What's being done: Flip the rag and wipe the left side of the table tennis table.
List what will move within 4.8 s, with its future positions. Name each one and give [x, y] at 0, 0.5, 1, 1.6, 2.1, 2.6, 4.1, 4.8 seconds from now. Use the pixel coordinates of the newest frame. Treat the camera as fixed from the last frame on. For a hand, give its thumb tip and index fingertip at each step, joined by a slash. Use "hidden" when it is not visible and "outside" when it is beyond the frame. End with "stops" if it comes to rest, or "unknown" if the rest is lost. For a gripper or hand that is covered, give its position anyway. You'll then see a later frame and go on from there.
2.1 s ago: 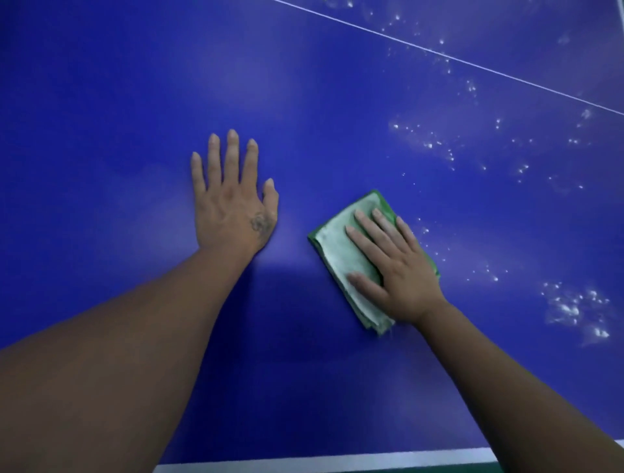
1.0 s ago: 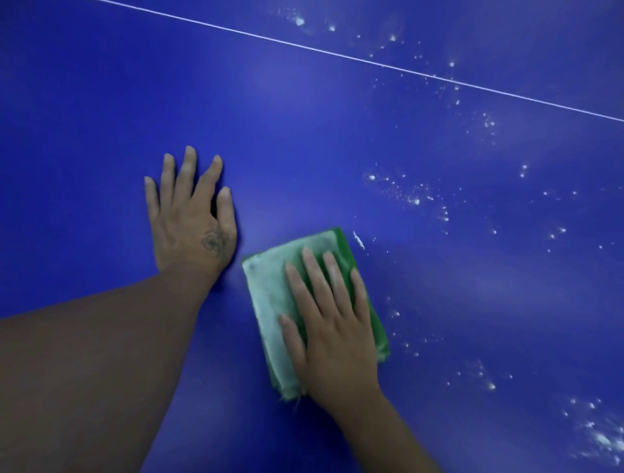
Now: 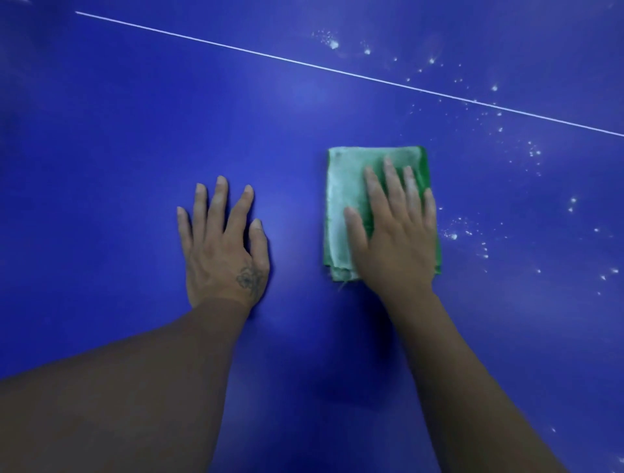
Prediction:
folded green cleaning rag: [382, 214] [361, 152] [424, 160] [476, 177] [411, 267] [386, 264] outside [471, 455]
left hand: [251, 219]/[239, 186] [248, 218]/[238, 186] [249, 219]/[238, 185] [248, 220]/[237, 186] [249, 219]/[238, 185] [249, 221]/[238, 187] [307, 435]/[295, 379] [309, 434]/[297, 378]
right hand: [356, 207]/[378, 168] [333, 143]/[354, 104] [404, 142]/[444, 119] [456, 165]/[497, 142] [378, 266]/[399, 223] [359, 257]/[395, 219] outside/[403, 441] [436, 446]/[466, 393]

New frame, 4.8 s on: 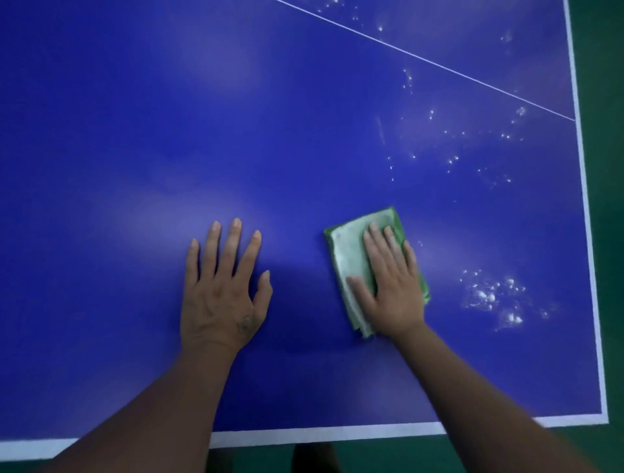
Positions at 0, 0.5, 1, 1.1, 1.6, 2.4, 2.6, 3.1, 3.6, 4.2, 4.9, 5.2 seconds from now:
folded green cleaning rag: [377, 270] [378, 228] [385, 257] [384, 250] [381, 109] [400, 96] [355, 82] [433, 107] [384, 124] [375, 156] [385, 207] [436, 188]
left hand: [261, 270]/[248, 229] [262, 255]/[248, 219] [305, 132]/[289, 106] [303, 132]/[288, 105] [305, 131]/[287, 106] [304, 130]/[288, 105] [303, 130]/[288, 105] [306, 130]/[289, 105] [306, 131]/[289, 105] [303, 134]/[289, 107] stops
right hand: [355, 270]/[372, 232] [356, 230]/[363, 194] [363, 264]/[373, 225] [361, 255]/[369, 216] [368, 97]/[384, 75] [390, 86]/[406, 65] [342, 70]/[354, 45] [425, 99]/[443, 82] [370, 116]/[379, 90] [360, 151]/[373, 132] [368, 203]/[383, 182] [419, 187]/[433, 159]

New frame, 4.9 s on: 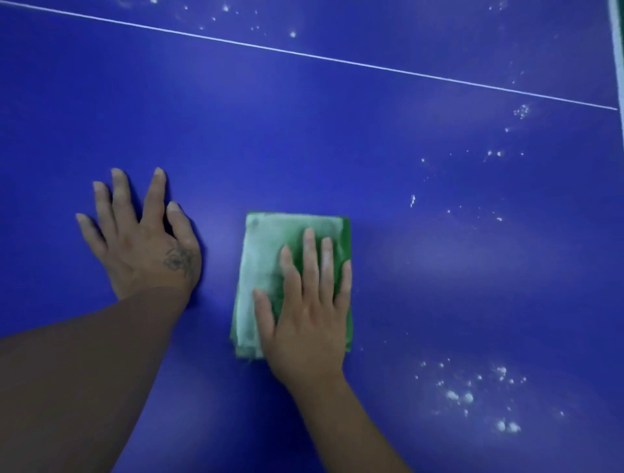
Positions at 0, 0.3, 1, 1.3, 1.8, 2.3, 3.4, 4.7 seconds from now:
folded green cleaning rag: [294, 286] [373, 249] [357, 323] [341, 402] [392, 352] outside [415, 310] [441, 187]
left hand: [166, 204]/[144, 172] [166, 209]/[145, 174] [176, 215]/[147, 176] [218, 298]/[186, 253] [276, 363]/[246, 320] [284, 352]/[245, 315] [298, 326]/[252, 301] [293, 325]/[247, 302]
right hand: [267, 284]/[294, 248] [345, 251]/[367, 208] [347, 319]/[356, 275] [327, 392]/[348, 348] [378, 352]/[390, 306] outside [397, 308]/[406, 264] [431, 177]/[466, 154]

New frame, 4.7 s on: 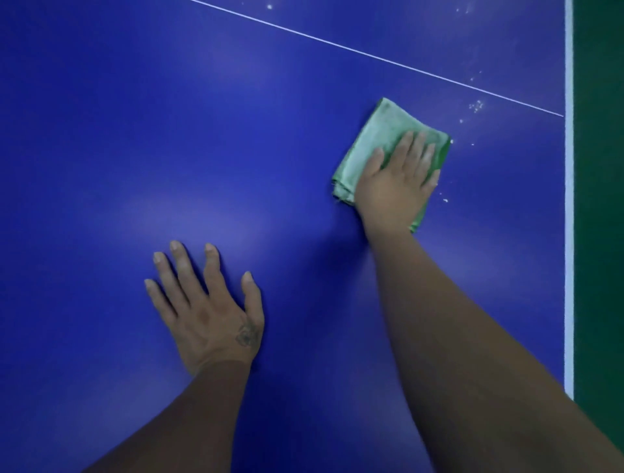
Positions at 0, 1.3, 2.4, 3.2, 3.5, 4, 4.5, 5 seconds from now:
folded green cleaning rag: [394, 164] [447, 105] [450, 140] [404, 214] [391, 309] [383, 304] [435, 344] [435, 465]
left hand: [239, 274]/[197, 248] [308, 164]/[277, 134] [298, 164]/[278, 132] [273, 204]/[260, 168] [277, 208]/[264, 172] [291, 324]/[284, 288] [302, 322]/[289, 287] [360, 332]/[328, 299]
right hand: [383, 152]/[418, 135] [440, 93]/[467, 73] [433, 125]/[470, 118] [384, 208]/[420, 184] [371, 304]/[394, 268] [363, 302]/[394, 268] [415, 345]/[431, 298] [409, 466]/[418, 418]

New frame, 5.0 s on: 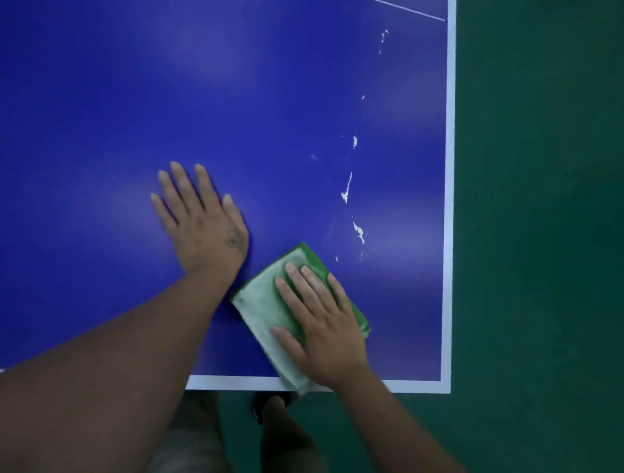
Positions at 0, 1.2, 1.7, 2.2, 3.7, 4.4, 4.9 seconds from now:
folded green cleaning rag: [300, 316] [410, 270] [395, 319] [363, 217] [371, 127] [414, 148] [417, 135]
left hand: [224, 196]/[190, 166] [255, 188]/[228, 156] [253, 187]/[227, 156] [253, 185]/[227, 154] [238, 181]/[227, 154] [296, 177]/[255, 172] [325, 167]/[285, 167]
right hand: [278, 320]/[285, 276] [387, 277]/[388, 239] [372, 340]/[359, 301] [342, 230]/[338, 192] [345, 125]/[356, 91] [396, 165]/[381, 131] [401, 152]/[385, 117]

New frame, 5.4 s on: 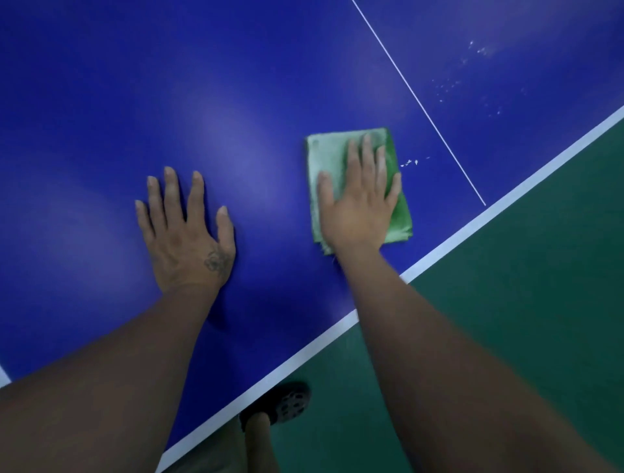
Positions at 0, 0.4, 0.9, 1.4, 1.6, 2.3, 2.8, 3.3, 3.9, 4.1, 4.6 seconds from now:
folded green cleaning rag: [357, 189] [390, 180] [387, 241] [458, 180] [424, 218] [453, 147] [465, 141] [489, 70] [525, 144] [527, 139] [527, 61]
left hand: [217, 208]/[184, 172] [217, 207]/[186, 172] [217, 206]/[184, 173] [216, 205]/[184, 171] [217, 204]/[184, 172] [219, 205]/[189, 169] [393, 129]/[364, 96] [393, 133]/[365, 99] [421, 133]/[381, 120] stops
right hand: [329, 172]/[361, 141] [368, 161]/[401, 135] [362, 249]/[368, 206] [434, 186]/[438, 144] [395, 223]/[406, 179] [426, 148]/[437, 106] [441, 156]/[441, 112] [464, 88]/[459, 43] [498, 159]/[495, 116] [507, 159]/[496, 119] [507, 83]/[493, 45]

